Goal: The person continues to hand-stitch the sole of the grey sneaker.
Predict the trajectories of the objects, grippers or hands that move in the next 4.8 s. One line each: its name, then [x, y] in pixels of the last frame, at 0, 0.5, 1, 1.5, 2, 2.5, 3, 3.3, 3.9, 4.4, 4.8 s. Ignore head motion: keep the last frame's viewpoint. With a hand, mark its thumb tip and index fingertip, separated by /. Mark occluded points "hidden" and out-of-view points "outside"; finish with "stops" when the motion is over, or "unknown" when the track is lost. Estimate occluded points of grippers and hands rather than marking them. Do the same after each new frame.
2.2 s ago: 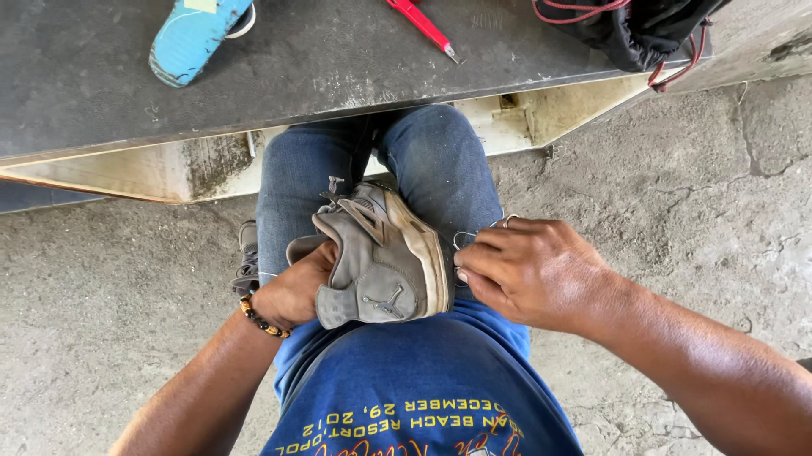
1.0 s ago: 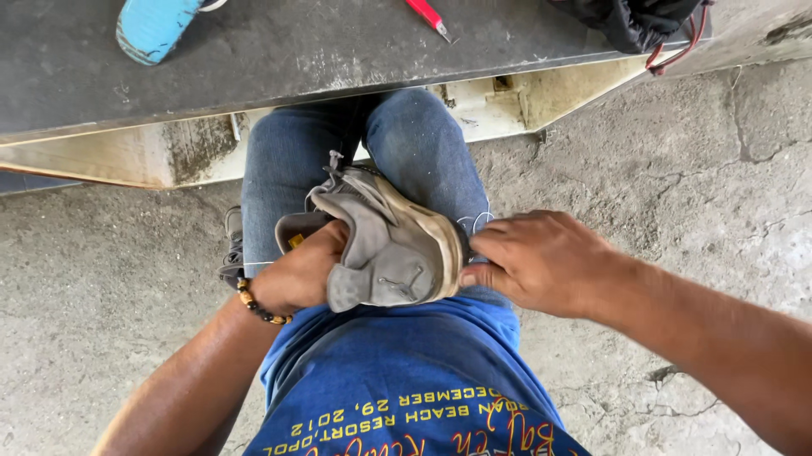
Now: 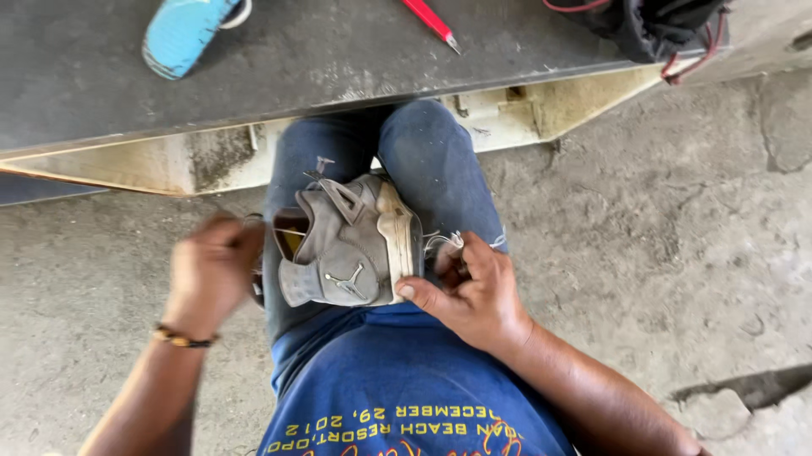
grey sneaker: [351, 244] [350, 246] [353, 248] [346, 251] [344, 250] [350, 245] [347, 248] [351, 245] [343, 242] [332, 249] [334, 248]
stitching awl: [444, 260] [455, 259] [461, 262] [453, 257] [444, 252] [446, 262] [464, 237] [475, 223] [469, 229] [432, 263] [439, 271]
white thread: [444, 241] [437, 245] [443, 254] [513, 221] [430, 248] [437, 254] [439, 244] [443, 238] [435, 228] stops
left hand: [261, 236]/[245, 264] [236, 263]/[227, 249] [306, 276]/[310, 254] [296, 273]/[309, 285] [213, 279]/[218, 276] [290, 264]/[271, 289] [258, 256]/[253, 256] [361, 287]/[329, 221] [333, 291]/[312, 210] [296, 308]/[294, 232] [312, 302]/[302, 227]
right hand: [403, 292]/[453, 286] [464, 269]/[456, 254] [484, 273]/[466, 260] outside/[791, 272] [440, 268]/[441, 281] [401, 299]/[451, 273] [455, 240]/[463, 251] [461, 240]/[459, 220] [485, 261]/[470, 239] [441, 287]/[429, 271] [461, 299]/[445, 282]

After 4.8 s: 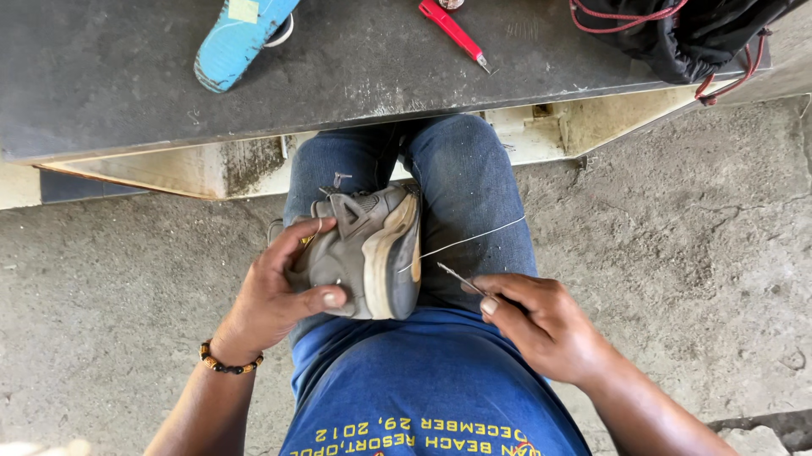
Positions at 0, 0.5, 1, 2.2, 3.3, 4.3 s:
grey sneaker: [363, 253] [372, 253] [374, 261] [360, 261] [395, 231] [405, 248]
stitching awl: [464, 281] [456, 298] [455, 306] hidden [508, 238] [488, 273]
white thread: [463, 241] [469, 237] [471, 238] [455, 237] [312, 254] [501, 229]
left hand: [340, 305]/[333, 232] [370, 313]/[354, 226] [386, 324]/[362, 238] [387, 333]/[374, 257] [269, 254]/[286, 269] [398, 298]/[403, 290]
right hand: [486, 310]/[471, 293] [482, 328]/[459, 297] [498, 333]/[462, 306] [431, 318]/[447, 317] [490, 252]/[489, 251] [483, 290]/[497, 286]

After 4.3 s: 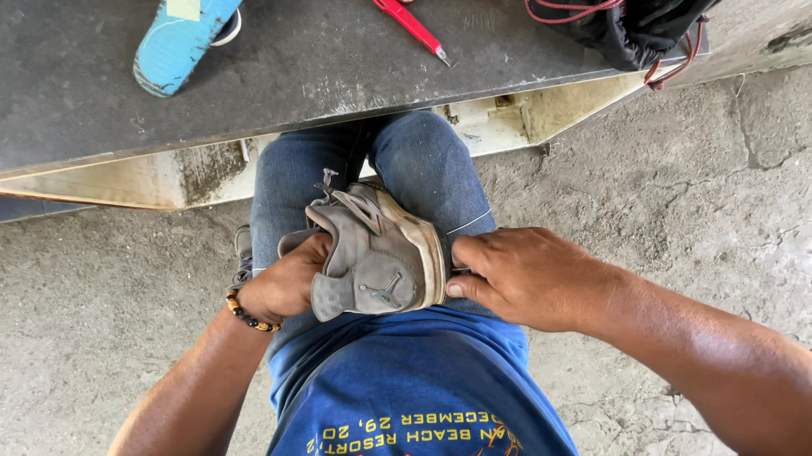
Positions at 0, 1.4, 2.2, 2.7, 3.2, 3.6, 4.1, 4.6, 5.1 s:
grey sneaker: [374, 251] [356, 249] [344, 250] [347, 249] [338, 246] [339, 249] [335, 246] [336, 245] [357, 234]
stitching awl: [459, 269] [496, 245] [443, 249] [454, 264] [449, 254] [445, 245] [432, 259] [471, 254] [504, 249]
white thread: [469, 223] [455, 250] [434, 243] [439, 252] [501, 214] [426, 206] [429, 251] [436, 241] [452, 218]
left hand: [372, 300]/[377, 292] [339, 290]/[340, 268] [253, 272]/[247, 247] [289, 278]/[298, 254] [279, 274]/[297, 258] [209, 295]/[218, 288] [285, 267]/[277, 265] [229, 258]/[217, 257] [371, 317]/[368, 206]
right hand: [456, 287]/[469, 281] [488, 280]/[475, 283] [464, 266]/[448, 254] [478, 276]/[458, 266] [809, 197]/[786, 175] [439, 268]/[434, 262] [391, 296]/[437, 267] [472, 233]/[480, 230] [499, 275]/[510, 247]

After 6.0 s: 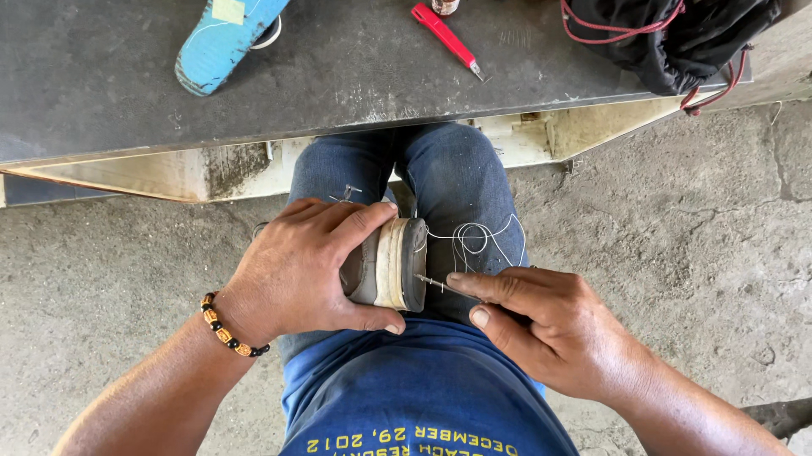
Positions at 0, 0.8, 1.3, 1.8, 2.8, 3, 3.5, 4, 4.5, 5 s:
grey sneaker: [378, 262] [389, 264] [429, 276] [380, 275] [419, 288] [439, 286] [453, 290] [455, 266] [401, 264] [393, 251]
stitching awl: [452, 289] [445, 283] [481, 283] [465, 282] [478, 288] [488, 280] [488, 273] [494, 256] [506, 267] [498, 263]
white thread: [469, 238] [469, 238] [469, 238] [469, 238] [469, 238] [469, 238] [469, 238] [469, 238] [469, 238] [275, 263]
left hand: [401, 342]/[391, 215] [408, 344]/[399, 220] [449, 342]/[443, 216] [370, 349]/[362, 225] [432, 343]/[421, 223] [450, 332]/[437, 220] [463, 316]/[452, 216] [459, 300]/[455, 198] [375, 289]/[388, 259] [264, 253]/[280, 249]
right hand: [479, 319]/[452, 286] [489, 314]/[457, 284] [530, 312]/[496, 281] [509, 315]/[476, 280] [527, 305]/[489, 283] [532, 300]/[499, 276] [510, 290]/[486, 279] [497, 269]/[510, 275] [502, 281]/[503, 271] [501, 282]/[497, 267]

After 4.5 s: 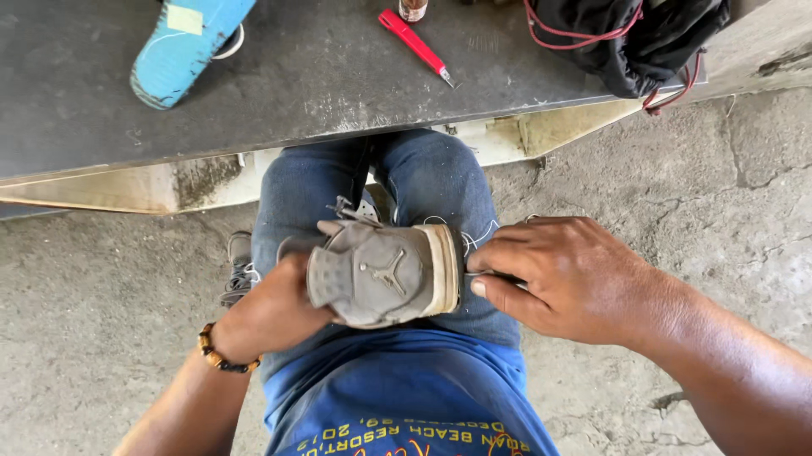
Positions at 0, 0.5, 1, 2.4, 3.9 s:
grey sneaker: [383, 272] [378, 269] [386, 277] [395, 274] [345, 277]
stitching awl: [482, 274] [474, 270] [473, 282] hidden [467, 298]
white thread: [477, 238] [251, 279] [481, 242] [464, 230] [446, 251]
left hand: [355, 299]/[367, 269] [240, 269]/[255, 265] [368, 293]/[396, 260] [365, 320]/[362, 254] [321, 301]/[314, 259]
right hand: [478, 288]/[480, 277] [477, 288]/[474, 274] [483, 291]/[489, 291] [476, 318]/[513, 303] [470, 322]/[459, 334]

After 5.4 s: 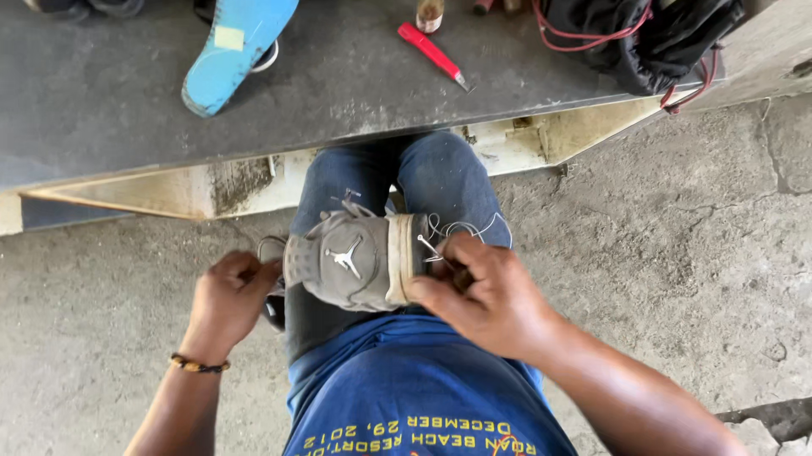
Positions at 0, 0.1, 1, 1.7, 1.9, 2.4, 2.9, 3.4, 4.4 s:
grey sneaker: [355, 260] [366, 264] [357, 265] [353, 266] [354, 267] [357, 265] [353, 268] [351, 266] [374, 265]
stitching awl: [457, 272] [468, 286] [447, 268] [595, 274] [575, 278] [521, 288] hidden hidden [486, 261]
white thread: [447, 237] [458, 242] [455, 247] [481, 264] [511, 237] [434, 266] [424, 267] [434, 265] [440, 259]
left hand: [281, 274]/[267, 289] [296, 270]/[285, 258] [340, 292]/[345, 256] [315, 267]/[339, 251] [312, 280]/[317, 272] [280, 287]/[285, 274] [302, 291]/[284, 310] [265, 302]/[269, 305] [363, 266]/[366, 238]
right hand: [416, 298]/[439, 285] [436, 305]/[453, 302] [465, 278]/[449, 270] [588, 322]/[586, 340] [719, 342]/[712, 307] [498, 292]/[493, 318] [393, 300]/[452, 283] [448, 303]/[453, 279] [458, 273]/[457, 235]

